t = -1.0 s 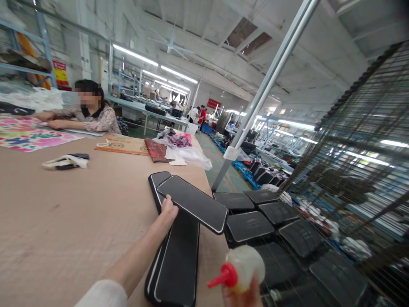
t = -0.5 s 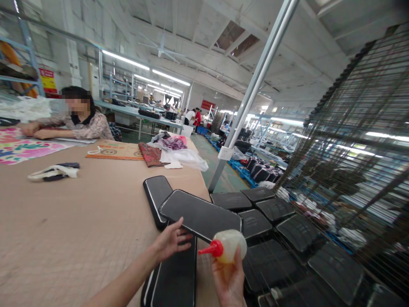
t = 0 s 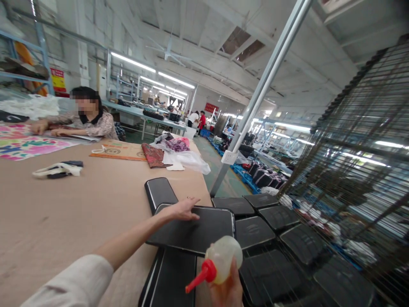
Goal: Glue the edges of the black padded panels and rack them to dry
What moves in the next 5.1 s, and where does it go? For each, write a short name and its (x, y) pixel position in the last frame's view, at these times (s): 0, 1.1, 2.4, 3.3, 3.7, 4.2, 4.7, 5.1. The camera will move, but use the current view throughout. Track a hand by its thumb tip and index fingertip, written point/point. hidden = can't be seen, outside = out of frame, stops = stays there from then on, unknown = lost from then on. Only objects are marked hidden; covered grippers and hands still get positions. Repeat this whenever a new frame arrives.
glue squeeze bottle with red nozzle: (221, 260) (273, 240) (276, 256) (291, 278) (288, 278) (278, 275) (269, 274) (262, 273)
black padded panel: (194, 229) (170, 246) (166, 245) (160, 252) (160, 259) (165, 263) (169, 263) (176, 259)
left hand: (199, 217)/(202, 201) (184, 222)/(193, 220) (182, 221)/(190, 220) (183, 221)/(190, 220) (185, 225)/(192, 225) (188, 224)/(193, 228) (191, 224)/(194, 226) (194, 221)/(195, 224)
right hand: (236, 259)/(221, 249) (280, 239)/(281, 230) (284, 260)/(285, 244) (279, 276)/(298, 281) (290, 275)/(306, 277) (283, 276)/(296, 273) (272, 274)/(282, 269) (267, 273)/(277, 267)

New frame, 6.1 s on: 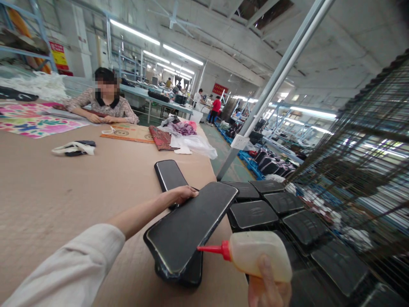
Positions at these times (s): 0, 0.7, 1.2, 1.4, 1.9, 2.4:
glue squeeze bottle with red nozzle: (257, 254) (264, 246) (268, 227) (242, 251) (243, 250) (245, 265)
black padded panel: (192, 226) (191, 219) (193, 236) (195, 231) (199, 236) (207, 243)
left hand: (203, 195)/(201, 199) (198, 191)/(197, 192) (199, 203)/(210, 200) (200, 199)/(211, 196) (206, 206)/(219, 201) (213, 212)/(226, 204)
right hand: (263, 257)/(270, 247) (271, 248)/(270, 237) (277, 226)/(286, 221) (257, 254)/(262, 241) (260, 255)/(266, 243) (268, 264)/(272, 245)

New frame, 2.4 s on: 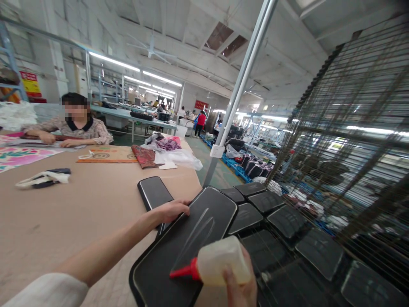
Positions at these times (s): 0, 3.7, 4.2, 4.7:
black padded panel: hidden (177, 242) (193, 241) (202, 247)
left hand: (190, 218)/(202, 209) (179, 218)/(175, 203) (192, 231)/(188, 211) (209, 225)/(214, 217)

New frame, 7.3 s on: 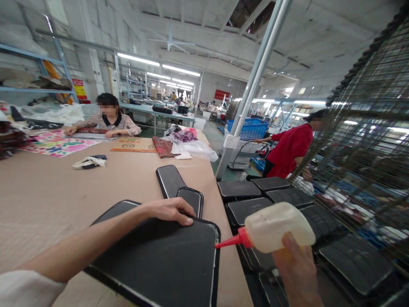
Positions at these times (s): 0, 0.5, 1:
glue squeeze bottle with red nozzle: (275, 229) (260, 231) (256, 238)
black padded panel: (158, 254) (150, 244) (142, 240)
left hand: (195, 226)/(193, 231) (185, 215)/(185, 220) (178, 211)/(177, 216)
right hand: (285, 230)/(290, 214) (267, 230)/(271, 214) (263, 239)/(266, 219)

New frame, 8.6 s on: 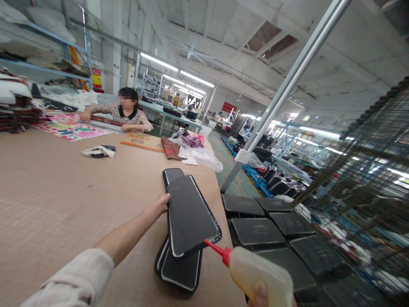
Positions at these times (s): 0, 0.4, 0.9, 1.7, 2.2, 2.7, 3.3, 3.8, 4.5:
glue squeeze bottle with red nozzle: hidden (274, 269) (222, 241) (222, 249) (282, 246) (273, 235) (274, 246) (279, 256) (290, 275)
black padded panel: hidden (193, 202) (205, 213) (193, 216) (177, 223) (171, 231) (171, 232) (168, 232) (163, 231)

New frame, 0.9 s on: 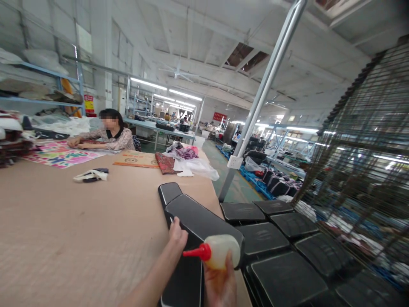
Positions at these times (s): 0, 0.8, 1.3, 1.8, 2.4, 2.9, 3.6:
glue squeeze bottle with red nozzle: (219, 252) (219, 260) (276, 248) (265, 237) (267, 248) (271, 258) (285, 277)
black padded panel: (203, 225) (189, 230) (172, 239) (166, 248) (165, 249) (163, 250) (158, 250)
left hand: (180, 216)/(186, 211) (208, 214)/(208, 213) (193, 218)/(200, 216) (188, 225)/(196, 223) (186, 225)/(195, 223) (184, 223)/(193, 219) (183, 222)/(189, 217)
right hand: (230, 250)/(223, 243) (234, 256)/(218, 248) (289, 248)/(283, 238) (269, 238)/(274, 226) (272, 249)/(273, 234) (276, 259)/(273, 241) (280, 282)/(292, 274)

